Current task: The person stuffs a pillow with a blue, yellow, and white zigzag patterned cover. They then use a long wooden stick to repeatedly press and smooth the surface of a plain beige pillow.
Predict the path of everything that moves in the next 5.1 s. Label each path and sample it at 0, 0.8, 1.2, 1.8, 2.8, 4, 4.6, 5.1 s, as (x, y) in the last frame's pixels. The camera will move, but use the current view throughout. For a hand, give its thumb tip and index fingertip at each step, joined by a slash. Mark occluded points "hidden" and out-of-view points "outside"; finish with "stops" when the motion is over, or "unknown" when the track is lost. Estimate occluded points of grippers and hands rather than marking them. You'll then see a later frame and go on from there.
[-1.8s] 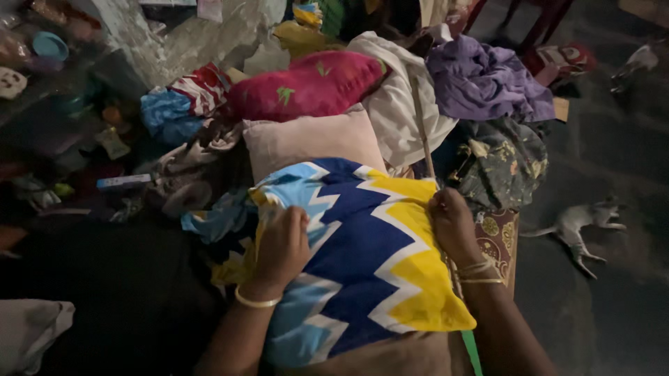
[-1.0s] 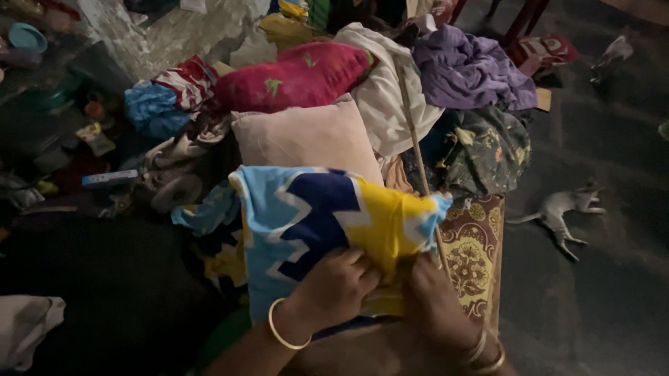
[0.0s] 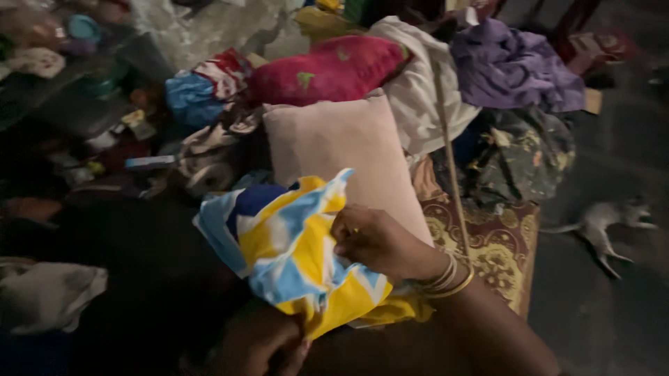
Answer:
blue, yellow and white zigzag pillow cover: (303, 251) (253, 291) (279, 275) (258, 314) (237, 323) (320, 279) (277, 317) (277, 316)
plain brownish-tan pillow: (382, 347) outside outside outside outside hidden (378, 371) (366, 358)
left hand: (300, 346)/(296, 335) (161, 346)/(130, 309) (229, 300)/(223, 296) outside/(172, 358) (174, 300)/(165, 292) (226, 214)/(235, 215) (246, 227)/(247, 229) (242, 225)/(242, 221)
right hand: (338, 250)/(342, 239) (285, 280)/(292, 273) (340, 231)/(338, 221) (262, 357)/(250, 339) (300, 307)/(292, 298) (383, 199)/(383, 200) (329, 326)/(310, 291) (309, 283)/(301, 280)

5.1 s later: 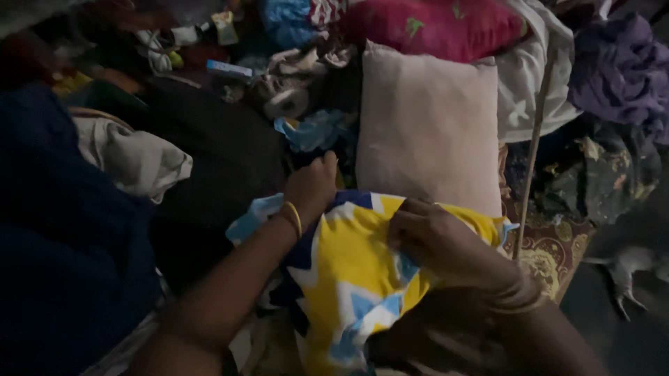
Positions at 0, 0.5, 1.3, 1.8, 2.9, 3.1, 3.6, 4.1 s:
blue, yellow and white zigzag pillow cover: (350, 266) (358, 259) (358, 248) (360, 249) (378, 222) (374, 230) (398, 198) (426, 183)
plain brownish-tan pillow: (434, 334) (441, 325) (411, 327) (408, 331) (411, 320) (419, 315) (421, 305) (422, 282)
left hand: (331, 169)/(329, 166) (349, 229)/(347, 223) (397, 196)/(386, 185) (394, 193)/(387, 184) (414, 160)/(411, 156) (414, 180)/(410, 179) (301, 121)/(317, 141) (349, 135)/(350, 123)
right hand: (402, 247)/(396, 241) (425, 194)/(428, 190) (407, 261)/(407, 245) (424, 261)/(418, 249) (427, 251)/(437, 251) (459, 247)/(468, 247) (493, 235)/(488, 237) (509, 226)/(502, 233)

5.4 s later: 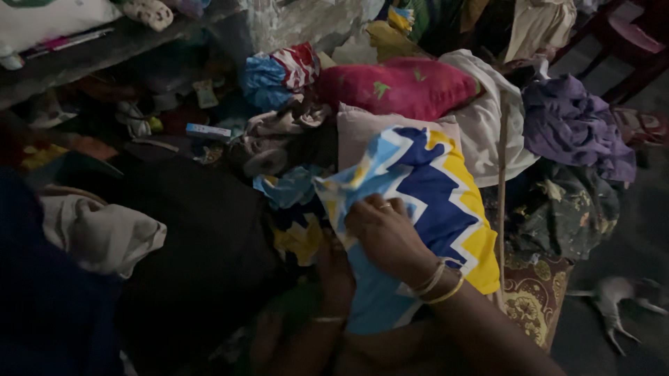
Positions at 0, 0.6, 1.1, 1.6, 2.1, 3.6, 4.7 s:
blue, yellow and white zigzag pillow cover: (418, 225) (426, 231) (489, 242) (429, 242) (378, 209) (416, 243) (441, 249)
plain brownish-tan pillow: (413, 339) (412, 352) outside (475, 360) (420, 349) (431, 341) (423, 349)
left hand: (335, 239)/(340, 231) (362, 242)/(371, 236) (426, 327)/(417, 330) (369, 339)/(355, 335) (347, 341)/(338, 348) (346, 209)/(345, 215) (355, 220)/(359, 219)
right hand: (357, 233)/(349, 227) (418, 331)/(414, 307) (452, 322)/(464, 330) (389, 368)/(382, 338) (402, 245)/(420, 208) (418, 170)/(419, 133) (398, 239)/(399, 235)

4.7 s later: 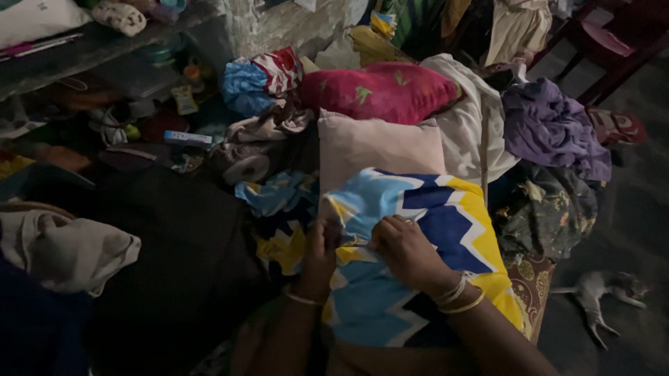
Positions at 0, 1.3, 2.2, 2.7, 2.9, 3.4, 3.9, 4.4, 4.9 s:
blue, yellow and white zigzag pillow cover: (418, 256) (406, 259) (423, 259) (428, 250) (419, 249) (428, 243) (405, 260) (409, 256) (415, 247)
plain brownish-tan pillow: (402, 358) (421, 357) (425, 364) outside outside outside outside outside (457, 368)
left hand: (333, 229)/(338, 228) (363, 247)/(357, 230) (347, 359)/(330, 359) (479, 323)/(477, 299) (464, 326)/(459, 314) (476, 301)/(482, 281) (461, 353)/(446, 345) (464, 350)/(451, 337) (512, 295)/(518, 281)
right hand: (375, 247)/(375, 244) (475, 213)/(481, 213) (480, 284)/(484, 297) (485, 333)/(473, 333) (499, 297)/(500, 298) (503, 314)/(493, 323) (494, 259)/(490, 230) (491, 261)/(485, 242) (485, 296)/(485, 273)

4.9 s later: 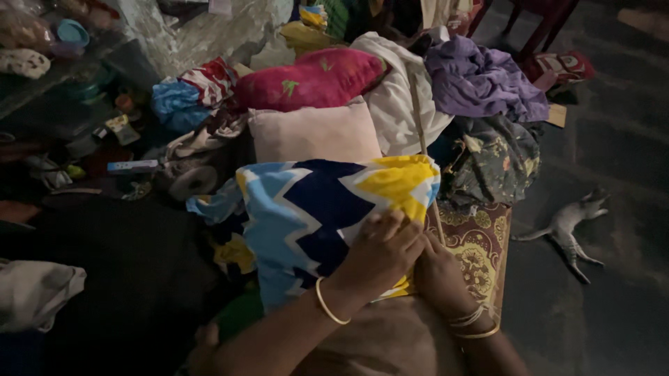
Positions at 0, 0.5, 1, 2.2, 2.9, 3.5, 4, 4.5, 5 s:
blue, yellow and white zigzag pillow cover: (334, 225) (334, 229) (332, 230) (334, 239) (338, 233) (348, 258) (348, 240) (349, 247) (356, 228)
plain brownish-tan pillow: (387, 329) (392, 325) (389, 328) (355, 346) (348, 352) outside (370, 352) (375, 352) (378, 320)
left hand: (417, 248)/(419, 235) (407, 255)/(409, 248) (386, 249)/(390, 241) (320, 266)/(310, 262) (288, 316)/(279, 302) (312, 375)/(307, 367) (261, 311)/(267, 309) (288, 339)/(297, 324) (282, 279)/(289, 261)
right hand: (415, 257)/(410, 235) (418, 229)/(419, 230) (416, 206)/(411, 200) (340, 244)/(341, 230) (379, 310)/(370, 276) (407, 353)/(414, 340) (459, 285)/(464, 275) (430, 305)/(423, 297) (458, 260)/(446, 247)

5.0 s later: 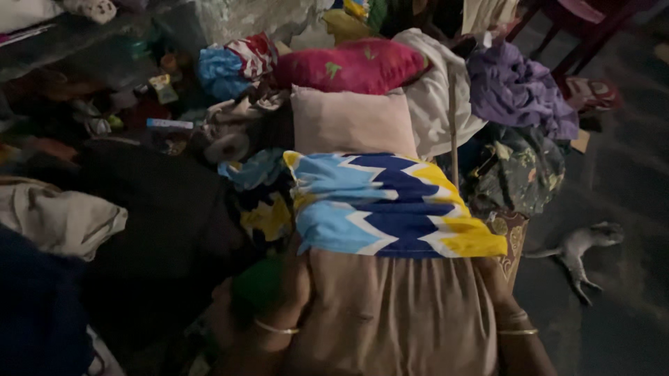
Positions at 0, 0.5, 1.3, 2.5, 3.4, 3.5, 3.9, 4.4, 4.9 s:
blue, yellow and white zigzag pillow cover: (382, 206) (381, 85) (364, 113) (349, 92) (359, 111) (353, 119) (357, 124) (369, 143) (360, 154)
plain brownish-tan pillow: (392, 292) (372, 202) (378, 189) (405, 130) (379, 186) (401, 192) (399, 197) (399, 230) (372, 239)
left hand: (310, 241)/(316, 228) (301, 147)/(298, 120) (318, 182)/(326, 166) (401, 212)/(405, 221) (319, 180)/(320, 180) (338, 204)/(337, 207) (339, 213)/(331, 214) (348, 238)/(337, 247) (410, 263)/(426, 224)
right hand: (474, 249)/(462, 237) (446, 155)/(436, 150) (363, 214)/(377, 175) (397, 138)/(398, 105) (371, 217)/(367, 201) (376, 215)/(368, 195) (356, 252)/(356, 199) (452, 158)/(453, 150) (431, 220)/(434, 210)

